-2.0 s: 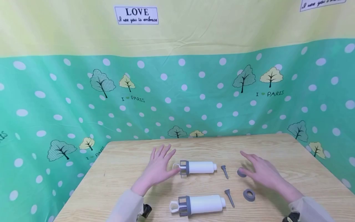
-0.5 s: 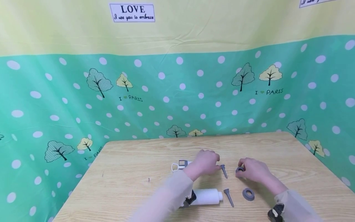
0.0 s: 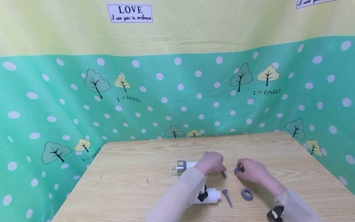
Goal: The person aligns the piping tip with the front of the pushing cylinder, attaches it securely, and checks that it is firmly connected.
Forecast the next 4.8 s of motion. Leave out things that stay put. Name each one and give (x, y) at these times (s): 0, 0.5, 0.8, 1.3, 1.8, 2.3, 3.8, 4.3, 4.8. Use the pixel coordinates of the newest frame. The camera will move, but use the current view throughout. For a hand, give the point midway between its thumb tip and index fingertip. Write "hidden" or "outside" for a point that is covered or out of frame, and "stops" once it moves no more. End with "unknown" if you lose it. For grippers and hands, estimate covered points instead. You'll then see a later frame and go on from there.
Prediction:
gray piping tip: (223, 172) (223, 172) (222, 173) (223, 170) (227, 162) (229, 165) (230, 163) (225, 164) (224, 165)
gray screw ring: (239, 171) (238, 168) (237, 168) (235, 170) (233, 168) (231, 165) (228, 164) (222, 165) (220, 164)
left hand: (222, 170) (223, 172) (221, 170) (219, 166) (223, 158) (224, 161) (206, 166) (199, 169) (199, 166)
right hand: (237, 174) (237, 171) (234, 170) (234, 172) (232, 171) (230, 168) (227, 165) (222, 165) (218, 166)

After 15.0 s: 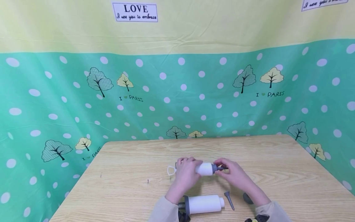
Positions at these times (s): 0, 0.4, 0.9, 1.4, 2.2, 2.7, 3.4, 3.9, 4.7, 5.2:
gray piping tip: (222, 168) (221, 173) (221, 176) stops
gray piping tip: (229, 200) (229, 200) (229, 200) (229, 200) (231, 203) (233, 203) (230, 195) (221, 179) (211, 167) (212, 169)
gray screw ring: (215, 168) (214, 173) stops
gray screw ring: (248, 198) (248, 198) (248, 198) (248, 198) (248, 197) (247, 196) (241, 189) (232, 180) (219, 172) (218, 173)
left hand: (200, 170) (200, 175) (201, 178) (205, 173) (229, 197) (230, 199) (227, 190) (216, 177) (206, 167) (207, 168)
right hand: (213, 170) (213, 174) (213, 177) (219, 174) (239, 196) (242, 201) (237, 193) (230, 180) (217, 173) (217, 177)

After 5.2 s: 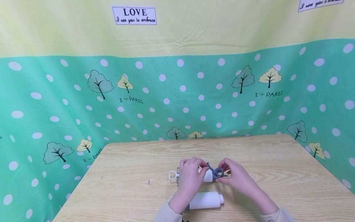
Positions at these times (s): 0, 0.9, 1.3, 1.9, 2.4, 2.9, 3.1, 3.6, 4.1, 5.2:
white piping syringe cylinder: (199, 200) (199, 200) (199, 200) (199, 200) (199, 200) (199, 200) (199, 200) (198, 200) (197, 189) (195, 182)
gray piping tip: (211, 169) (213, 170) (214, 172) (217, 173) (217, 173) (226, 178) (228, 183) (229, 186) (228, 186) (225, 181)
gray screw ring: (218, 173) (216, 173) (217, 172) (217, 173) (217, 173) (225, 178) (227, 183) (227, 186) (224, 186) (219, 180)
left hand: (207, 168) (209, 170) (212, 173) (215, 176) (216, 176) (213, 187) (211, 197) (209, 202) (208, 189) (205, 182)
right hand: (216, 176) (215, 176) (215, 176) (214, 177) (214, 177) (223, 180) (225, 185) (225, 189) (221, 188) (215, 182)

